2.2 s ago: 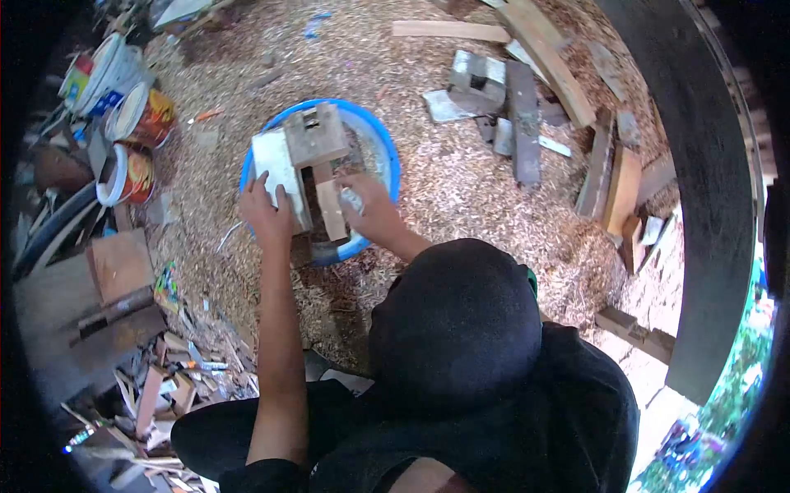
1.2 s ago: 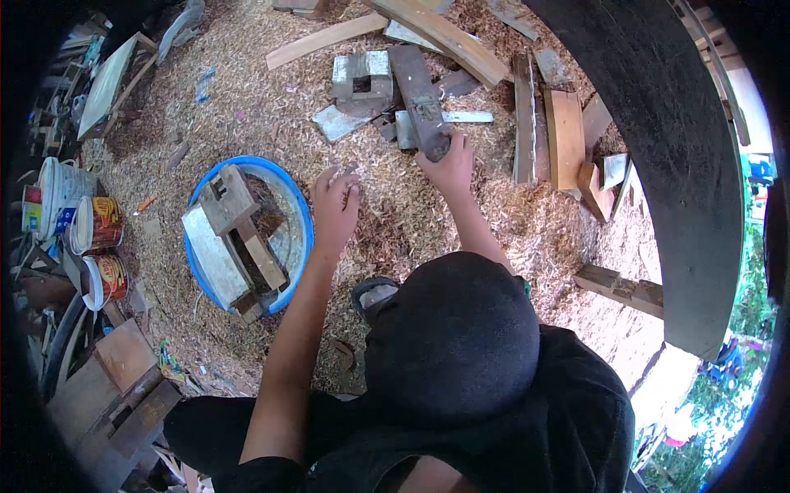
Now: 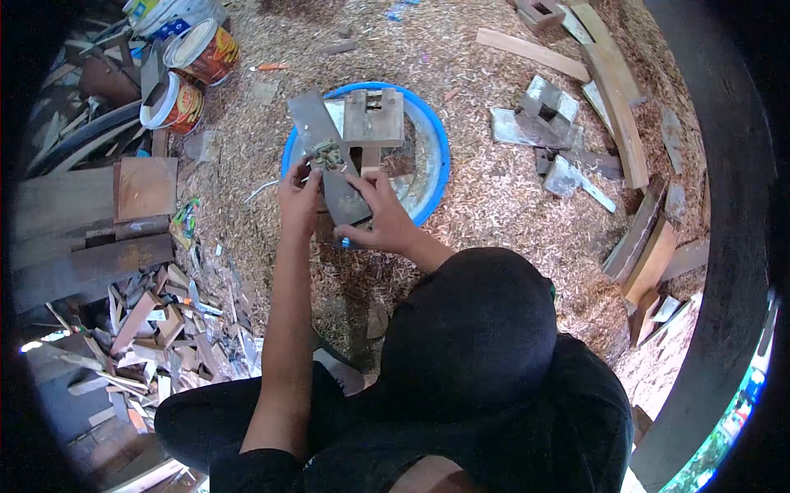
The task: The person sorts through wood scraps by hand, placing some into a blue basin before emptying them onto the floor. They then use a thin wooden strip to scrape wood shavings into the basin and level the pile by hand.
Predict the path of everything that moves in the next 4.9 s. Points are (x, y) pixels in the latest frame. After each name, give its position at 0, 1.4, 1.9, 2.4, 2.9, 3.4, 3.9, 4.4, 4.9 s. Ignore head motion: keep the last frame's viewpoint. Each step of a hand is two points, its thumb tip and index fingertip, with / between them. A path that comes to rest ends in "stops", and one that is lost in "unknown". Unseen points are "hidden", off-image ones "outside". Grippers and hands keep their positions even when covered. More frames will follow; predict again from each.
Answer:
narrow white wood piece with block: (576, 181) (574, 183) (528, 168) (444, 153) (419, 142) (420, 127) stops
white-painted block with square hole: (548, 108) (548, 108) (548, 108) (548, 108) (548, 108) (548, 108) (548, 108) (549, 115) (429, 166)
left hand: (318, 169)/(310, 157) (461, 185)/(479, 175) (484, 193)/(490, 179) (377, 152)/(383, 145) (357, 159)/(360, 151) (385, 154)/(388, 147) (489, 132)/(496, 135) (450, 149)/(461, 152) (361, 149)/(373, 141)
right hand: (343, 230)/(354, 175) (587, 197)/(598, 183) (531, 198)/(547, 194) (447, 165)/(457, 156) (416, 166)/(436, 135) (456, 163)/(466, 147) (547, 140)/(561, 126) (545, 141)/(552, 127) (444, 213)/(439, 189)

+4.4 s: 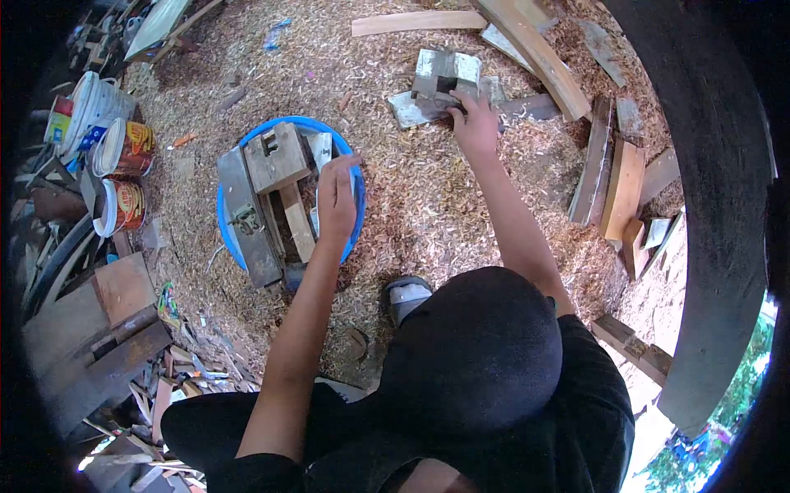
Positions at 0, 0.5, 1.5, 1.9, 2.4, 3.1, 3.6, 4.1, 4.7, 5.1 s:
white-painted block with square hole: (447, 80) (327, 190) (288, 218) (304, 212) stops
weathered whitish board: (417, 108) (417, 108) (417, 108) (417, 108) (444, 102) (320, 155) (270, 195) stops
left hand: (341, 167)/(357, 163) (260, 202)/(272, 188) (261, 225)/(259, 215) (331, 206)/(328, 193) (366, 179)/(365, 165) (291, 208)/(287, 197) (263, 257)/(255, 247) (291, 263)/(271, 246) (290, 248)/(277, 230) (376, 215)/(377, 197)
right hand: (452, 109)/(454, 92) (363, 228)/(345, 211) (321, 239)/(316, 207) (416, 171)/(421, 151) (431, 127)/(424, 87) (343, 189)/(288, 185) (297, 205)/(252, 197) (302, 220)/(275, 165) (318, 201)/(316, 159) (462, 152)/(471, 132)

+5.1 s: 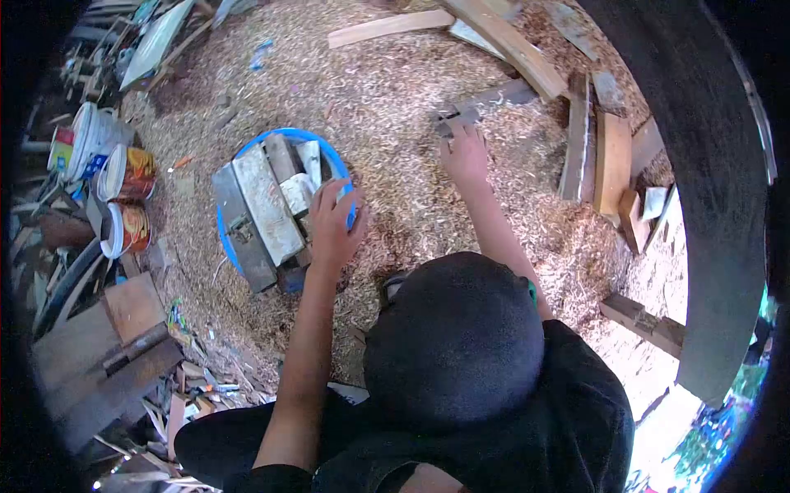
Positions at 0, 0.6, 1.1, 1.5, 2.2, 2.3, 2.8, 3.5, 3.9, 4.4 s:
white notched wooden rail: (576, 137) (576, 137) (573, 135) (523, 158) (291, 189) (273, 200) (254, 220) stops
left hand: (362, 210)/(361, 192) (403, 197)/(405, 183) (421, 194)/(424, 181) (386, 184)/(388, 172) (247, 249)/(242, 240) (241, 257)/(235, 248) (250, 257)/(240, 248) (229, 257)/(224, 251) (228, 250)/(227, 245) (213, 254)/(221, 244)
right hand: (443, 144)/(449, 123) (519, 168)/(530, 150) (553, 185)/(580, 178) (482, 201)/(496, 195) (318, 259)/(327, 224) (302, 262)/(312, 231) (288, 244)/(290, 224) (316, 197)/(328, 166) (299, 194)/(311, 161) (240, 253)/(259, 222)

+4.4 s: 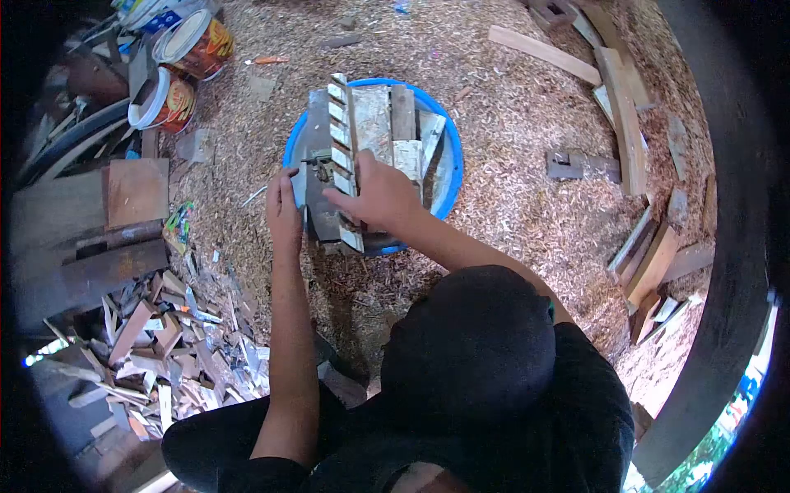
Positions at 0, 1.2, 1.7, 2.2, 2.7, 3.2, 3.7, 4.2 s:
blue-rimmed basin: (373, 166) (350, 188) (174, 399) (146, 456) (130, 440) (139, 445) (143, 450) (154, 457)
long dark plank: (320, 164) (310, 201) (170, 408) (157, 465) (147, 460) (155, 460) (153, 456) (164, 462)
narrow white wood piece with block: (431, 137) (430, 137) (157, 316) (109, 407) (100, 391) (112, 406) (117, 421) (132, 426)
white-painted block with square hole: (407, 164) (405, 197) (176, 436) (126, 456) (110, 429) (126, 438) (134, 448) (147, 454)
weathered whitish board: (374, 133) (352, 168) (133, 405) (121, 449) (115, 436) (122, 432) (119, 432) (131, 432)
white notched wooden rail: (344, 160) (358, 192) (213, 387) (167, 442) (156, 437) (153, 427) (136, 420) (170, 446)
brown mortised block: (402, 113) (394, 115) (130, 303) (109, 400) (107, 397) (119, 409) (128, 424) (141, 429)
short tan wood piece: hidden hidden hidden hidden hidden (140, 469) (146, 469) (156, 477)
left hand: (284, 177)/(294, 170) (289, 215)/(252, 213) (149, 441)/(135, 418) (145, 484)/(153, 482) (139, 473)/(149, 476) (150, 471)/(160, 474) (144, 468)/(152, 470) (159, 471)/(167, 473)
right hand: (332, 195)/(365, 170) (422, 172)/(463, 132) (152, 420)/(154, 316) (102, 429)/(96, 396) (90, 405)/(83, 379) (99, 408)/(96, 401) (112, 421)/(109, 415) (122, 432)/(120, 426)

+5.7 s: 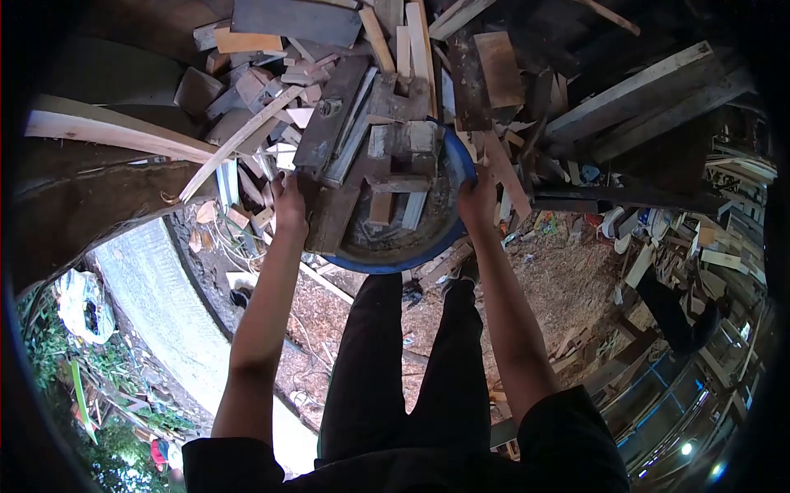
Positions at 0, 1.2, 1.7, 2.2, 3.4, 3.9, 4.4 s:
blue-rimmed basin: (385, 203) (401, 247) (421, 198) (414, 208) (496, 331) (573, 406) (568, 433)
narrow white wood piece with block: (415, 208) (440, 237) hidden hidden hidden hidden hidden
white-painted block with square hole: (402, 155) (413, 177) hidden hidden hidden hidden hidden
brown mortised block: (400, 99) (378, 140) (378, 140) (378, 140) (378, 140) hidden hidden
short tan wood piece: (380, 207) (404, 234) hidden hidden hidden hidden hidden
left hand: (289, 173)/(284, 171) (328, 237)/(333, 230) (344, 179)/(348, 178) (355, 193)/(348, 198) (447, 346)/(440, 324) (561, 437)/(581, 422) (577, 446)/(585, 436)
right hand: (469, 179)/(473, 165) (474, 232)/(484, 221) (496, 184)/(486, 196) (482, 201)/(485, 206) (529, 361)/(536, 358) (570, 441)/(580, 437) (559, 472)/(568, 472)

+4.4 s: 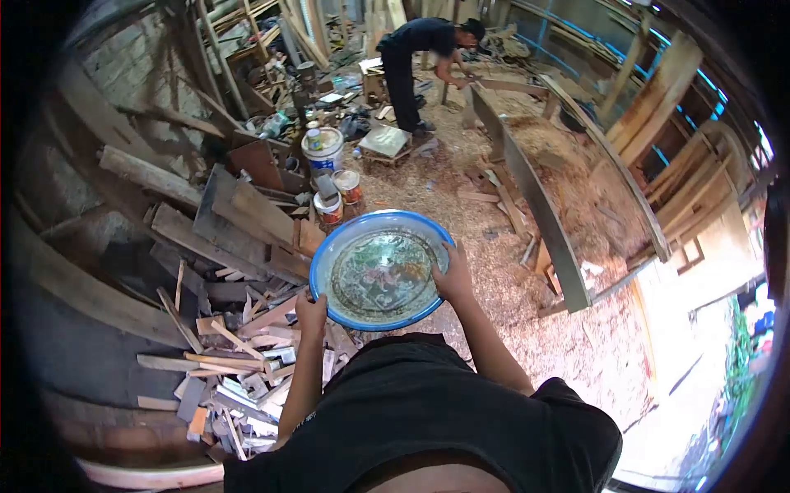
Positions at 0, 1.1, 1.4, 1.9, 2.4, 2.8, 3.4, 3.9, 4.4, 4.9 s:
blue-rimmed basin: (384, 270) (414, 319) (436, 328) (474, 292) (474, 249) (462, 225) (437, 216) stops
thin pale wooden strip: (479, 197) (479, 197) (479, 197) (479, 197) (479, 197) (479, 197) (479, 197) (479, 197) (472, 197) (479, 179)
left hand: (323, 294)/(317, 287) (345, 354)/(328, 326) (372, 351)/(357, 318) (435, 288)/(439, 260) (447, 234)/(453, 218) (437, 210)/(436, 202) (421, 222)/(419, 217) (448, 211)/(447, 208) (447, 198)/(447, 196) (447, 189)/(447, 185)
right hand: (435, 264)/(446, 243) (460, 347)/(467, 324) (482, 346)/(490, 326) (523, 291)/(528, 278) (517, 233)/(517, 224) (491, 209)/(489, 200) (464, 217)/(462, 211) (481, 200)/(481, 193) (483, 198)/(482, 192) (486, 185)/(486, 177)

